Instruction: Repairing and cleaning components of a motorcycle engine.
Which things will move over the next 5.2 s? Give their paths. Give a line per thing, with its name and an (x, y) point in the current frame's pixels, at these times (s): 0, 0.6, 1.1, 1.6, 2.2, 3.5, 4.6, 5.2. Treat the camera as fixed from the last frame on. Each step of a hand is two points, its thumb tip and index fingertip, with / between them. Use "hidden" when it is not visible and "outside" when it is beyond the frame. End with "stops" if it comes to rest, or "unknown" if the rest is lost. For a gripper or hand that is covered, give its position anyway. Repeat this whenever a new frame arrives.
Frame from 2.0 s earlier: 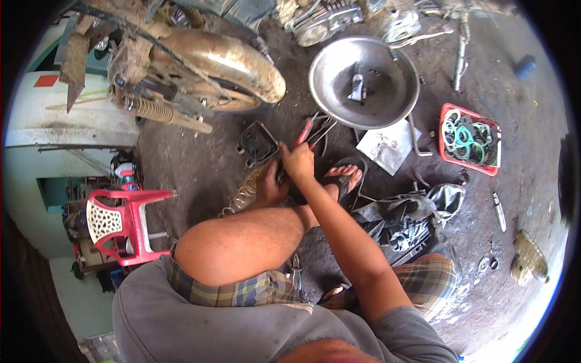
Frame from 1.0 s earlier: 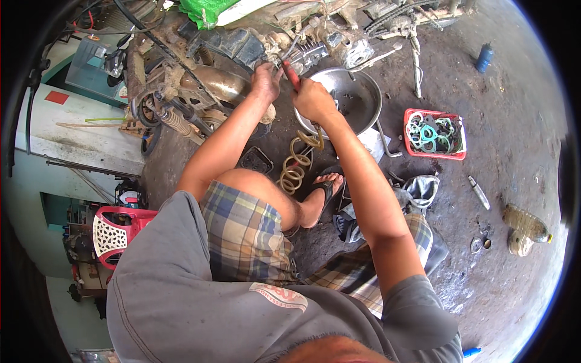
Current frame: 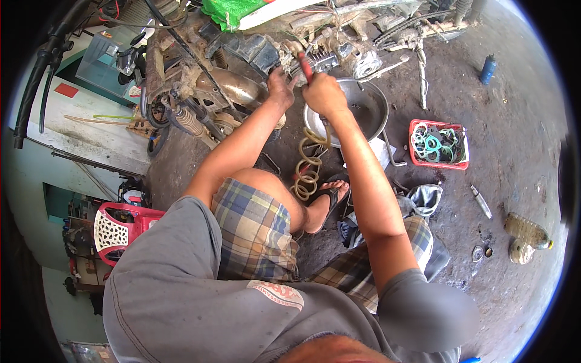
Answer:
red air blow gun: (306, 67) (293, 89) (296, 76) (293, 77) (290, 80) (288, 92) (297, 105) (291, 102)
yellowish coiled air hose: (309, 166) (306, 167) (308, 165) (307, 166) (314, 171) (288, 161) (317, 171) (313, 169)
left hand: (279, 67)/(282, 66) (272, 69)/(276, 67) (249, 66)/(262, 54) (253, 55)/(262, 44) (238, 58)/(252, 52) (233, 56)/(249, 48) (246, 60)/(259, 59) (242, 56)/(255, 54)
right hand: (306, 86)/(314, 86) (296, 104)/(303, 105) (301, 90)/(308, 91) (295, 94)/(302, 95) (292, 98)/(292, 97) (274, 109)/(273, 114) (300, 120)/(303, 117) (296, 117)/(298, 115)

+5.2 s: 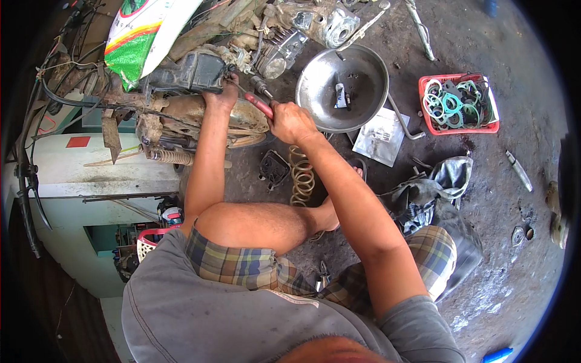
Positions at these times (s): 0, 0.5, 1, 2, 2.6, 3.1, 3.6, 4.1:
red air blow gun: (260, 105) (281, 127) (309, 166) (313, 178) stops
yellowish coiled air hose: (301, 175) (306, 186) (302, 195) (296, 210) stops
thin metal rod tool: hidden hidden hidden (287, 139) (256, 90) (257, 98) (257, 93) (262, 93)
left hand: (202, 70)/(217, 61) (248, 99)/(245, 87) (293, 170)/(296, 167) (299, 146)/(297, 141) (265, 95)/(273, 89) (263, 95)/(269, 96) (270, 98)/(277, 96) (255, 84)/(263, 85)
right hand: (274, 117)/(277, 112) (287, 145)/(291, 140) (304, 197)/(310, 188) (305, 151)/(311, 138) (277, 100)/(285, 88) (280, 104)/(282, 101) (278, 104)/(281, 110) (275, 106)/(278, 101)

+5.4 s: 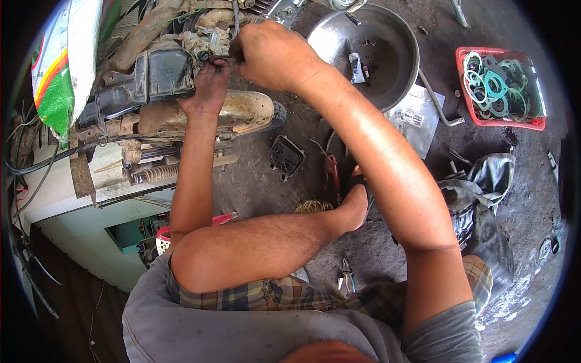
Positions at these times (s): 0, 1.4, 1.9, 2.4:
right hand: (247, 64)/(248, 54) (261, 44)/(255, 37) (256, 35)/(236, 23) (255, 44)/(225, 30)

